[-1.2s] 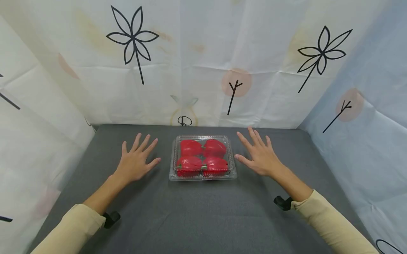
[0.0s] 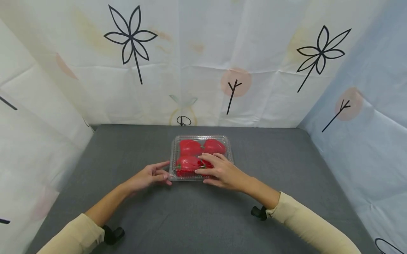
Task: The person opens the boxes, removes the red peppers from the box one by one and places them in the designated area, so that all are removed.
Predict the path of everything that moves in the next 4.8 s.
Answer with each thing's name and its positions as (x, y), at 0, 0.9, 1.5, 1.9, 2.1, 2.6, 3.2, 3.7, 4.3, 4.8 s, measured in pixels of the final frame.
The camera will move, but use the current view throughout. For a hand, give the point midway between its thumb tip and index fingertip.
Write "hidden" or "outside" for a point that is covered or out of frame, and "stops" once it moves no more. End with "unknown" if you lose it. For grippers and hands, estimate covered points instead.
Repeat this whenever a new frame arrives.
right hand: (199, 178) (186, 182) (185, 180) stops

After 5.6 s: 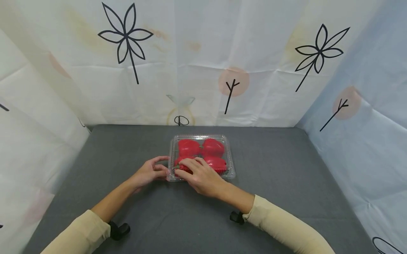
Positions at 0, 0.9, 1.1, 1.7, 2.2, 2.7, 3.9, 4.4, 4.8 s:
right hand: (179, 178) (205, 166) (214, 162) (219, 165) (220, 165) (223, 164) (226, 163) (225, 162) (227, 150)

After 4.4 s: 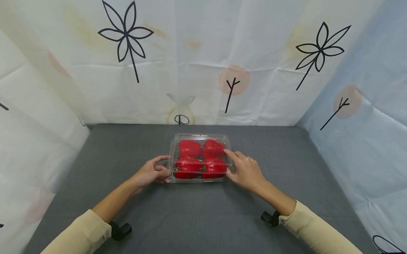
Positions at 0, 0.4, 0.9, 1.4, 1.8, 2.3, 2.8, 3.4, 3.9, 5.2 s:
red bell pepper: (214, 169) (214, 169) (214, 169) (214, 169) (214, 169) (214, 169) (214, 169) (214, 169) (214, 169) (214, 178)
left hand: (168, 165) (168, 167) (168, 170) (169, 172) (169, 172) stops
right hand: (226, 160) (228, 149) (234, 130) (233, 122) (229, 121) (227, 126) (229, 131) (224, 149) (220, 169) (214, 176)

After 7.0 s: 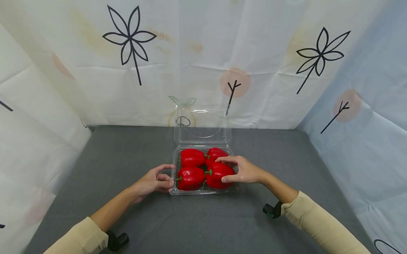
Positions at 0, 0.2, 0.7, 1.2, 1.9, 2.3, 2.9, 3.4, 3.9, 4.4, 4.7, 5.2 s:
red bell pepper: (220, 176) (220, 176) (224, 171) (241, 152) (265, 141) (273, 144) (276, 147) stops
right hand: (218, 171) (218, 171) (222, 166) (241, 147) (267, 136) (275, 139) (280, 142) (275, 140) (250, 144) (225, 154) (216, 159) (214, 160)

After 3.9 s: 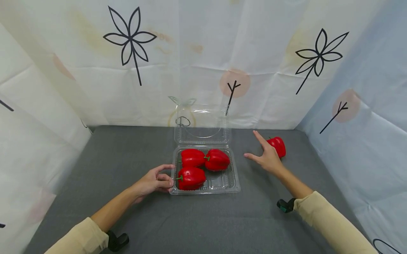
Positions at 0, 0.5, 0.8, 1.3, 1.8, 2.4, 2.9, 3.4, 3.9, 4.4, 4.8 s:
red bell pepper: (217, 160) (217, 160) (217, 160) (217, 160) (217, 161) (217, 160) (225, 150) (240, 142) (254, 142) (256, 148) (255, 149)
right hand: (249, 144) (224, 154) (215, 159) (214, 160) (214, 160) (213, 160) (222, 151) (238, 143) (253, 141) (255, 145) (255, 146)

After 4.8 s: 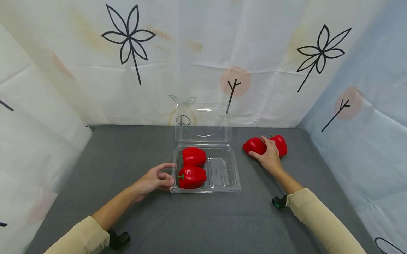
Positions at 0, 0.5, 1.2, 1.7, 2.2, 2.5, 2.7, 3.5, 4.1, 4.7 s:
right hand: (256, 145) (255, 146) (249, 142) (227, 152) (207, 170) (198, 177) (194, 178) (193, 176) stops

